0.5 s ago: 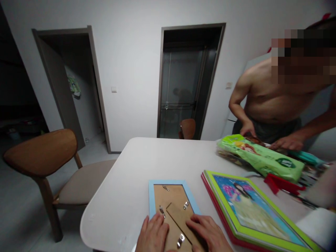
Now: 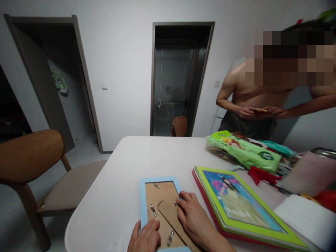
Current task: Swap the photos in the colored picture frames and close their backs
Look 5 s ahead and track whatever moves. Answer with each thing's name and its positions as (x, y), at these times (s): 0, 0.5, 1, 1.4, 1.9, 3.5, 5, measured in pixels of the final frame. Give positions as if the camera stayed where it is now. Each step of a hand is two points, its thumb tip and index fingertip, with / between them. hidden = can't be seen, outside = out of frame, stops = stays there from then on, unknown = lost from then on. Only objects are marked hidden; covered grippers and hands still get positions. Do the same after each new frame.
light blue picture frame: (164, 213) (162, 213) (163, 212) (162, 212) (161, 212) (217, 186) (165, 162)
brown backing board with stand: (164, 212) (161, 211) (161, 211) (158, 208) (157, 208) hidden hidden
pink portrait photo with cream back: hidden hidden hidden hidden hidden (221, 185) (165, 161)
right hand: (180, 207)/(174, 205) (178, 230)/(170, 225) (168, 245)/(161, 244) (154, 209)/(150, 210) (151, 207)/(150, 210) (244, 186)/(228, 182) (186, 161)/(187, 154)

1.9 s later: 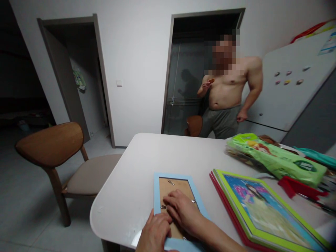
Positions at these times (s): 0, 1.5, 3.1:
light blue picture frame: (178, 209) (247, 191) (184, 160)
pink portrait photo with cream back: hidden (253, 190) (183, 159)
right hand: (168, 203)/(166, 206) (284, 195)/(261, 188) (206, 161)/(207, 154)

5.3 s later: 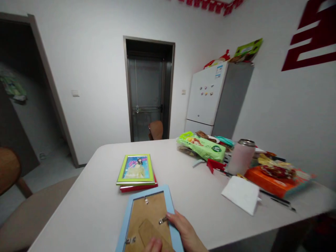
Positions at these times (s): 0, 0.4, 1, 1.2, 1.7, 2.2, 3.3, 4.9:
light blue picture frame: (149, 224) (144, 218) (146, 216) (145, 216) (143, 217) (142, 218) (143, 219) (135, 216)
brown backing board with stand: (149, 225) (145, 218) (147, 215) (146, 215) (146, 214) (145, 216) (144, 217) (86, 242)
right hand: (168, 210)/(157, 206) (161, 205)/(158, 197) (159, 201)/(155, 198) (158, 200)/(155, 196) (130, 215)/(129, 217) (134, 200)/(133, 201) (147, 230)/(142, 214) (157, 199)/(160, 186)

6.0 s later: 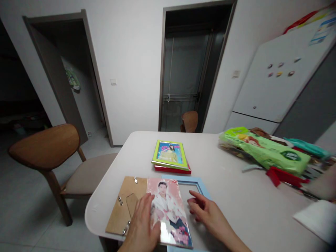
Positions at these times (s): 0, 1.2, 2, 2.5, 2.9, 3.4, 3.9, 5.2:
brown backing board with stand: (129, 205) (129, 205) (134, 207) (179, 210) (191, 211) (190, 210) (191, 211) (188, 206)
pink portrait photo with cream back: (167, 211) (192, 212) (193, 212) (193, 212) hidden hidden hidden hidden
left hand: (154, 225)/(156, 198) outside/(185, 221) (117, 240)/(123, 208) (172, 247)/(168, 211) (188, 250)/(183, 221) outside/(185, 231) outside/(184, 229) outside/(182, 240)
right hand: (189, 201)/(188, 191) (201, 198)/(196, 190) (141, 238)/(141, 210) (203, 240)/(186, 212) (217, 243)/(200, 218) (204, 203)/(199, 202) (205, 204)/(203, 208) (173, 208)/(174, 218)

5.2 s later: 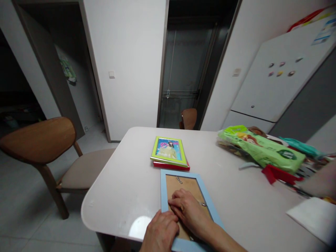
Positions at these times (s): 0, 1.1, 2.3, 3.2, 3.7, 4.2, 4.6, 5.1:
light blue picture frame: (188, 206) (185, 209) (237, 194) (243, 197) (240, 197) stops
lime green picture frame: (169, 150) (169, 150) (169, 150) (169, 150) (171, 165) (173, 156) (157, 153) (167, 196)
red picture frame: (171, 165) (171, 165) (171, 165) (171, 165) (171, 165) (171, 165) (184, 156) (171, 149)
left hand: outside/(180, 235) outside/(179, 231) (257, 237)/(234, 211) (192, 186)/(186, 179) (162, 172)/(164, 172) (170, 157)/(171, 157) (158, 160)/(157, 156) (166, 224)/(178, 212)
right hand: (172, 204)/(173, 214) (188, 217)/(187, 221) (239, 209)/(218, 201) (206, 172)/(204, 164) (181, 189)/(177, 182) (183, 176)/(181, 170) (194, 168)/(193, 163) (194, 168)/(184, 166)

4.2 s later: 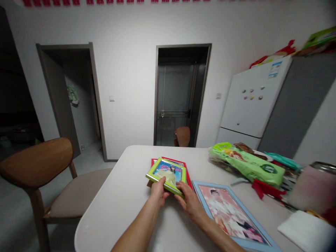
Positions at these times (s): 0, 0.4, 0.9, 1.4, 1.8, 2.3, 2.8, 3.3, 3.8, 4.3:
lime green picture frame: (168, 174) (153, 171) (163, 215) (169, 224) (170, 227) (170, 228) (170, 226) (171, 224) (173, 227) (173, 224)
red picture frame: (177, 166) (179, 174) (166, 167) stops
left hand: (165, 174)/(166, 174) (152, 177)/(152, 174) (160, 242)/(171, 228) outside outside (162, 242)/(166, 235) (151, 234)/(158, 231) (151, 236)/(160, 232) (151, 249)/(159, 238) (154, 237)/(159, 224)
right hand: (177, 193)/(175, 187) (187, 186)/(187, 180) (186, 185)/(178, 184) (188, 221)/(182, 207) (184, 214)/(180, 214) (175, 210)/(171, 210) (167, 200)/(163, 198) (169, 224)/(168, 211) (157, 212)/(155, 213) (182, 230)/(175, 215)

